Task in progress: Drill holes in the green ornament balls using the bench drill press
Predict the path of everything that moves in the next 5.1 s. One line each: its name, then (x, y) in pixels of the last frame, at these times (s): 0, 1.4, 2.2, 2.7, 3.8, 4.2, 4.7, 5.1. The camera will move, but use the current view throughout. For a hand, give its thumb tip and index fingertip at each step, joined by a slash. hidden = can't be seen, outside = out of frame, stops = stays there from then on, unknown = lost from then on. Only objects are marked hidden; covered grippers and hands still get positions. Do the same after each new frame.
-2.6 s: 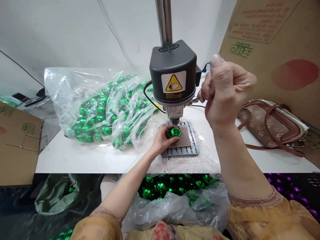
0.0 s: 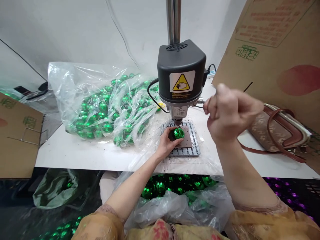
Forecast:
green ornament ball: hidden (165, 128) (176, 131) (179, 134) (179, 134) (174, 182) hidden hidden
green ornament ball: hidden (154, 124) (154, 124) (154, 124) (154, 124) (154, 124) (157, 122) (174, 131)
left hand: (184, 138)/(177, 128) (164, 125)/(163, 120) (180, 137)/(175, 126) (182, 139)/(177, 128) (183, 138)/(177, 128) (180, 176)/(176, 163) (163, 126)/(158, 121) (176, 133)/(168, 129)
right hand: (217, 90)/(216, 117) (226, 58)/(217, 96) (227, 63)/(219, 97) (226, 67)/(218, 104) (220, 76)/(217, 109) (221, 60)/(217, 96) (224, 61)/(216, 97) (226, 62)/(218, 97)

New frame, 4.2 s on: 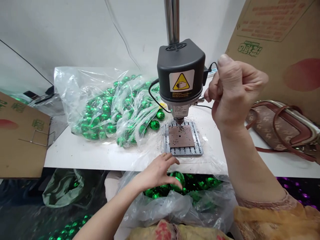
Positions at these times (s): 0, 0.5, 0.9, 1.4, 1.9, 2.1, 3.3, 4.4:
green ornament ball: (155, 125) (158, 121) (176, 130) (182, 131) (182, 131) (181, 131) (175, 146) hidden
green ornament ball: hidden hidden (155, 120) (155, 120) (155, 120) (155, 120) (155, 120) (172, 131)
left hand: (182, 175)/(179, 162) (165, 125)/(160, 121) (178, 132)/(170, 128) (185, 137)/(179, 128) (185, 138)/(179, 128) (185, 138)/(179, 128) (185, 152)/(177, 142) (175, 133)/(172, 125)
right hand: (221, 57)/(218, 94) (223, 57)/(217, 94) (225, 58)/(219, 95) (226, 61)/(219, 97) (223, 95)/(221, 121) (221, 100)/(223, 124) (219, 56)/(217, 93) (225, 57)/(220, 94)

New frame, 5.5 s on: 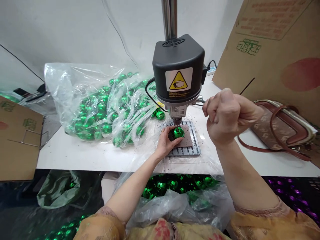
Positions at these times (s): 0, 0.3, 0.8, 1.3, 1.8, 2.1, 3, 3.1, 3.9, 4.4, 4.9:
green ornament ball: (178, 133) (178, 134) (178, 133) (174, 156) hidden hidden hidden hidden hidden hidden hidden
green ornament ball: (160, 114) (160, 114) (160, 114) (160, 114) (158, 114) (164, 118) (171, 130) (172, 131) (177, 134) stops
left hand: (182, 137)/(176, 128) (182, 137)/(176, 128) (181, 138)/(175, 128) (182, 163)/(174, 151) (163, 120)/(166, 115) (162, 114)/(164, 114) (175, 132)/(173, 122) (177, 134)/(175, 124) (182, 138)/(177, 127) stops
right hand: (222, 93)/(222, 122) (217, 105)/(221, 127) (210, 119)/(217, 134) (223, 56)/(217, 95) (223, 62)/(218, 100) (225, 62)/(216, 100) (226, 67)/(221, 103) (226, 66)/(221, 104) (222, 97)/(221, 123) (214, 112)/(221, 130) (213, 113)/(215, 132)

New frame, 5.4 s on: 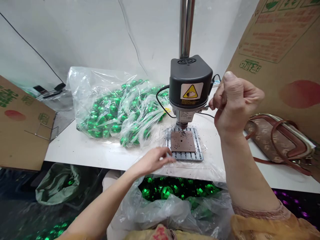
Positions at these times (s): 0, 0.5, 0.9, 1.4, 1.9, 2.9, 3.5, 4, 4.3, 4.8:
green ornament ball: hidden (162, 119) (173, 133) (179, 135) (183, 138) (182, 138) (183, 138) (170, 186) hidden hidden
green ornament ball: hidden hidden hidden hidden hidden hidden hidden hidden (147, 128) (173, 134)
left hand: (175, 159)/(171, 157) (165, 121)/(166, 117) (171, 128)/(173, 127) (182, 139)/(177, 129) (186, 144)/(183, 132) (187, 144)/(182, 132) (187, 144)/(182, 132) (179, 175)/(177, 166) (151, 133)/(153, 134) (172, 130)/(175, 127)
right hand: (226, 75)/(223, 105) (227, 75)/(222, 105) (229, 76)/(224, 108) (229, 77)/(222, 108) (229, 77)/(223, 106) (219, 116)/(223, 134) (219, 113)/(221, 133) (229, 83)/(221, 110) (227, 84)/(221, 110) (228, 86)/(222, 114)

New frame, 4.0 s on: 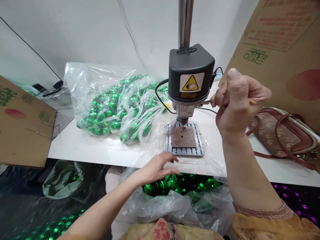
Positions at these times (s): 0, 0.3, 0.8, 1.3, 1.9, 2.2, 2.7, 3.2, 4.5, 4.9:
green ornament ball: hidden (147, 124) (173, 130) (177, 132) (182, 133) (182, 134) (182, 134) (183, 134) hidden hidden
green ornament ball: hidden hidden hidden hidden hidden hidden hidden hidden (157, 121) (174, 126)
left hand: (179, 170)/(177, 162) (150, 129)/(152, 130) (171, 125)/(174, 122) (181, 135)/(180, 125) (187, 139)/(182, 127) (187, 139)/(183, 127) (186, 139)/(183, 128) (187, 139)/(183, 127) (161, 123)/(161, 117) (172, 122)/(171, 121)
right hand: (232, 72)/(223, 102) (231, 73)/(223, 103) (232, 75)/(224, 106) (235, 76)/(224, 107) (234, 77)/(227, 107) (231, 85)/(227, 115) (222, 108)/(224, 129) (217, 117)/(224, 133) (231, 61)/(225, 94) (232, 60)/(227, 95)

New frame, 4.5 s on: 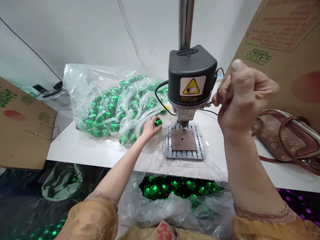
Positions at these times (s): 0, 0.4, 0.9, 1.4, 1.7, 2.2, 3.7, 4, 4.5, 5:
green ornament ball: (157, 123) (174, 128) (180, 132) (182, 136) (183, 136) (184, 136) (179, 142) hidden hidden hidden
green ornament ball: hidden hidden (160, 122) (160, 122) (160, 122) (160, 122) (160, 122) (160, 122) (161, 121) (177, 135)
left hand: (161, 125)/(161, 119) (173, 125)/(171, 123) (183, 135)/(179, 126) (186, 139)/(181, 131) (188, 141)/(182, 130) (188, 142)/(182, 130) (186, 146)/(178, 138) (179, 192)/(175, 181) (165, 125)/(164, 118) (178, 135)/(176, 128)
right hand: (235, 64)/(228, 98) (236, 63)/(230, 99) (245, 60)/(231, 99) (246, 64)/(230, 99) (246, 63)/(232, 100) (233, 96)/(231, 125) (233, 63)/(230, 97) (236, 66)/(230, 99) (236, 65)/(228, 100) (243, 65)/(228, 101)

